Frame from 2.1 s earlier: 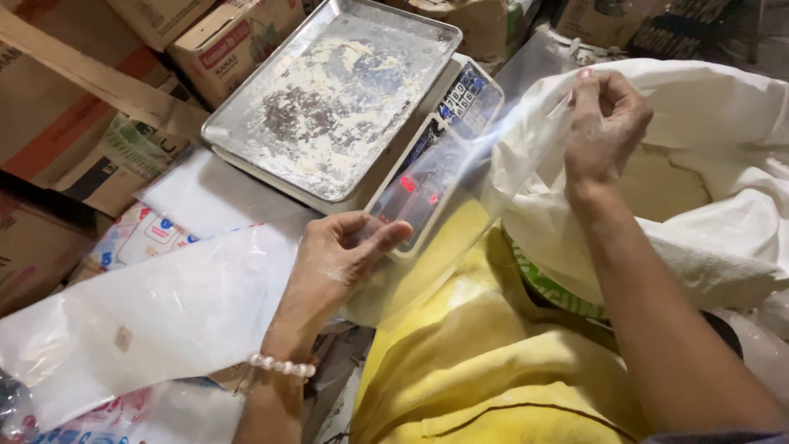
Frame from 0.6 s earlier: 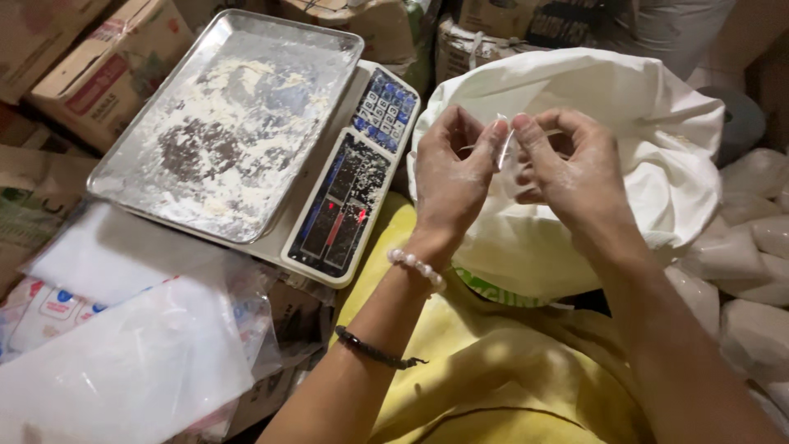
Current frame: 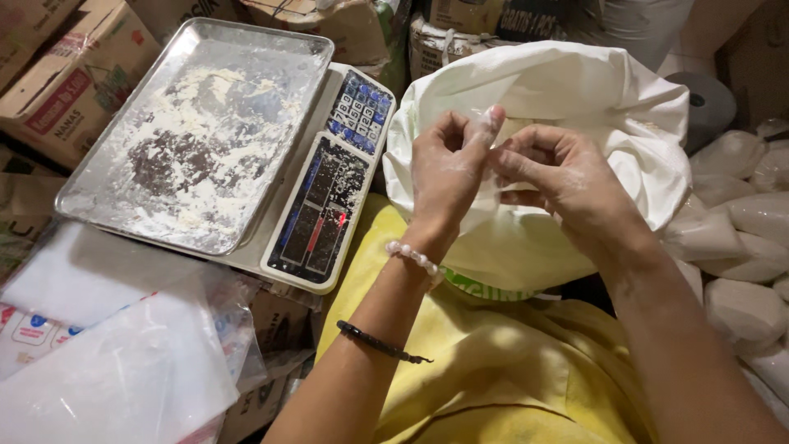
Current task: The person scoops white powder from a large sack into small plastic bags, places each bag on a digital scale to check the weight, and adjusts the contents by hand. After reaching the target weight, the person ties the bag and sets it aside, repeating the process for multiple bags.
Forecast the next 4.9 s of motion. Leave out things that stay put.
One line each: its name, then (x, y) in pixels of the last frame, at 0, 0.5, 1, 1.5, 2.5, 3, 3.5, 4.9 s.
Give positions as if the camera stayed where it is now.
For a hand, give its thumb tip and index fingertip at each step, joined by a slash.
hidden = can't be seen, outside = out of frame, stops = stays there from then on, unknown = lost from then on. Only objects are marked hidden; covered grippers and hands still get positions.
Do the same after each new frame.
small clear plastic bag: (488, 166) (507, 167) (498, 154) (514, 163) (548, 154) (537, 142) (547, 143) (559, 146)
left hand: (497, 112)/(477, 149) (497, 138)/(472, 175) (451, 143)/(445, 149) (465, 156)/(473, 152) (475, 141)/(507, 137) (452, 103)/(503, 87) (567, 136)/(560, 116) (511, 173)/(529, 139)
right hand: (504, 148)/(501, 157) (532, 157)/(546, 139) (526, 173)/(531, 156) (568, 150)/(553, 154) (596, 152)/(597, 116) (619, 111)/(588, 110) (538, 165)/(540, 129) (535, 176)/(580, 156)

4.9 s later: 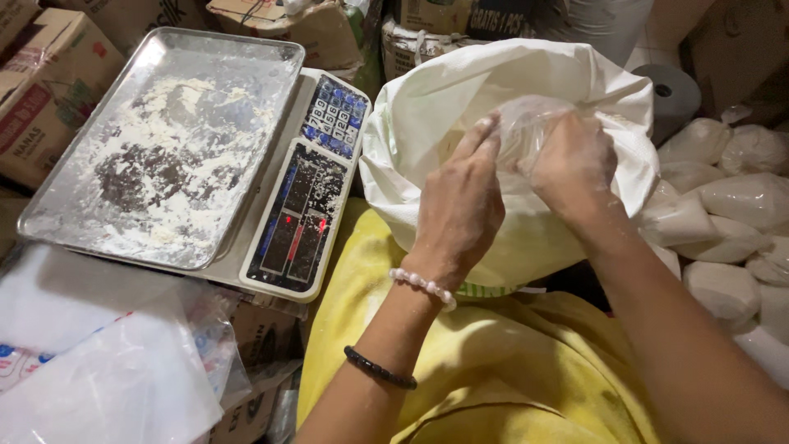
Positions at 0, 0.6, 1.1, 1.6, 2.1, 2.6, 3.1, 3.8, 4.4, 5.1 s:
small clear plastic bag: (528, 138) (511, 149) (474, 153) (458, 146) (458, 144) (466, 144) (467, 146) (477, 151) (476, 155) (492, 163)
clear plastic scoop: hidden hidden hidden hidden hidden (513, 105) (483, 112) (493, 116) (504, 121) (556, 92)
left hand: (480, 168)/(495, 133) (452, 155)/(479, 135) (430, 167)/(447, 133) (407, 145)/(414, 125) (415, 148)/(424, 126) (419, 151)/(435, 130) (424, 157)/(442, 145) (439, 157)/(454, 152) (436, 161)/(451, 159) (457, 158)/(472, 143)
right hand: (508, 169)/(551, 147) (516, 187)/(506, 124) (521, 115)/(525, 125) (460, 181)/(459, 166) (484, 191)/(485, 176) (501, 128)/(518, 124) (459, 160)/(462, 144) (470, 151)/(477, 154) (518, 100)/(522, 124) (603, 59)/(603, 75)

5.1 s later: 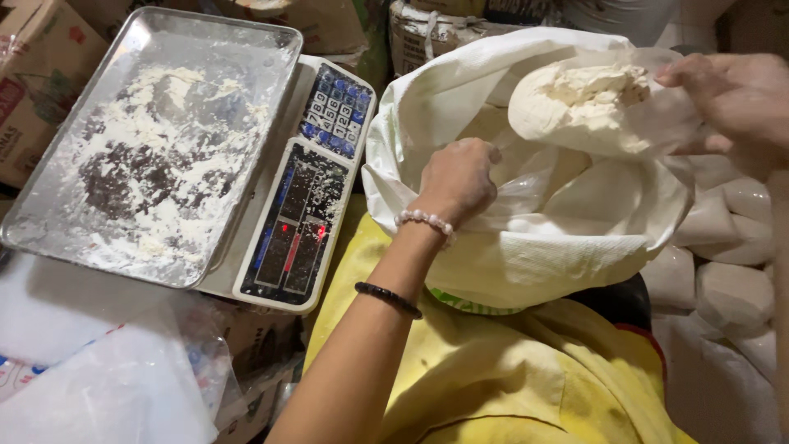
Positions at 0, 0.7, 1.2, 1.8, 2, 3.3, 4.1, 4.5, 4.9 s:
small clear plastic bag: (520, 183) (522, 195) (522, 187) (510, 163) (510, 166) (500, 172) (506, 172) (509, 172) (512, 182)
clear plastic scoop: (598, 105) (565, 126) (545, 116) (583, 70) (584, 95) hidden (543, 122) (582, 113) (563, 131)
left hand: (481, 175)/(498, 158) (507, 176)/(508, 146) (507, 171)/(492, 130) (484, 175)/(469, 133) (481, 184)/(470, 137) (471, 188)/(463, 140) (475, 181)/(474, 142) (477, 179)/(475, 129) (486, 179)/(474, 132)
right hand: (660, 74)/(655, 88) (565, 135)/(625, 58) (522, 152)/(565, 58) (558, 129)/(645, 12) (560, 148)/(609, 38) (504, 175)/(507, 167) (586, 103)/(570, 126) (632, 80)/(647, 58) (572, 125)/(612, 60)

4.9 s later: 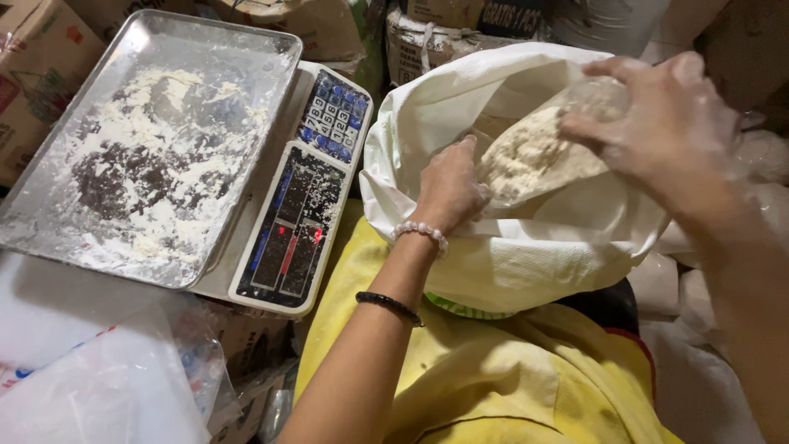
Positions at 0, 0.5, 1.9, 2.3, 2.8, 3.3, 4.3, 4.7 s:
small clear plastic bag: (505, 191) (507, 179) (490, 178) (490, 178) (484, 180) (494, 171) (507, 168) (521, 151)
clear plastic scoop: (555, 142) (538, 114) (542, 136) (541, 130) (526, 139) hidden hidden hidden
left hand: (480, 187)/(468, 141) (476, 185)/(475, 153) (468, 192)/(468, 156) (460, 191)/(462, 152) (457, 197)/(451, 147) (461, 184)/(458, 135) (475, 176)/(479, 128) (489, 146)/(495, 77)
right hand: (564, 136)/(601, 75) (522, 141)/(555, 61) (512, 169)/(523, 153) (521, 151)/(527, 125) (522, 170)/(532, 166) (528, 148)/(533, 146) (545, 144)/(535, 123) (573, 113)/(558, 77)

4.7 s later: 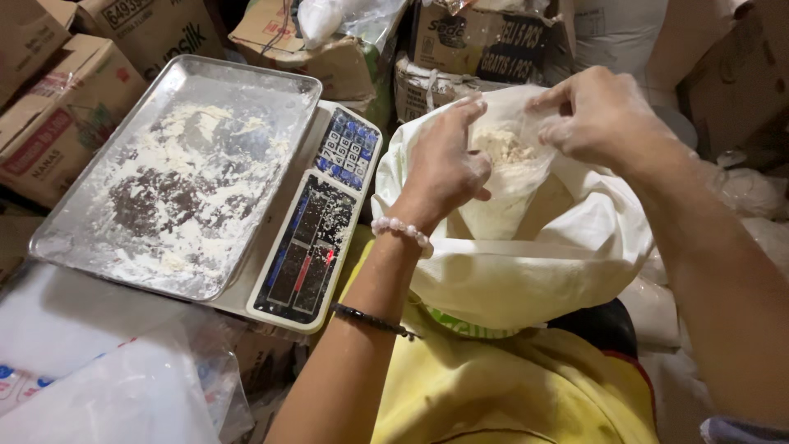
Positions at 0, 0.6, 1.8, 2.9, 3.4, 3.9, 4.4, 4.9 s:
small clear plastic bag: (505, 166) (520, 144) (364, 92) (110, 112) (130, 157) (125, 151) (117, 147) (124, 163)
left hand: (477, 161)/(480, 105) (489, 135)/(496, 77) (267, 42)/outside outside outside outside outside (41, 155)/(16, 109)
right hand: (548, 135)/(534, 107) (571, 108)/(553, 71) outside outside (118, 68)/(66, 65) (122, 54)/(64, 53) (122, 49)/(67, 52) (106, 107)/(71, 79)

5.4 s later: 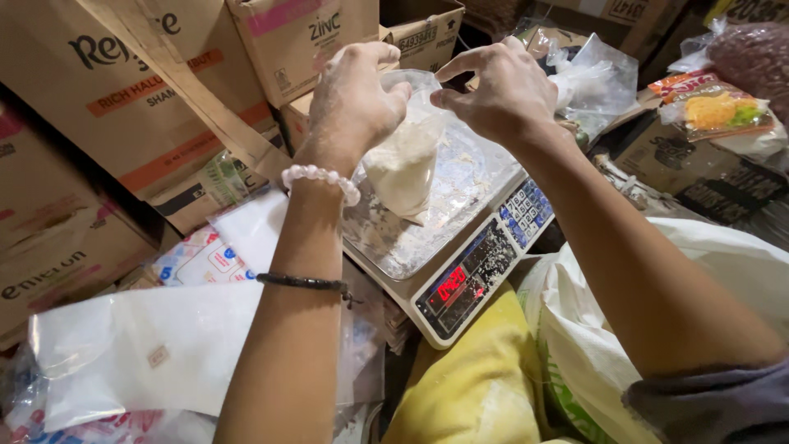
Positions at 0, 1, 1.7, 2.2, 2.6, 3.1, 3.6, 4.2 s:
clear plastic scoop: hidden hidden hidden hidden hidden (652, 307) (642, 311) (675, 293)
left hand: (409, 90)/(392, 51) (548, 123)/(550, 73) (643, 203)/(654, 175) (679, 269)/(699, 242) (678, 291)/(689, 281) (639, 321)/(645, 309) (614, 337)/(608, 332) (604, 337)/(599, 329)
right hand: (433, 106)/(445, 78) (542, 124)/(555, 84) (637, 194)/(654, 168) (677, 257)/(691, 235) (682, 290)/(692, 271) (636, 342)/(663, 316) (645, 361)/(665, 309) (637, 296)/(731, 283)

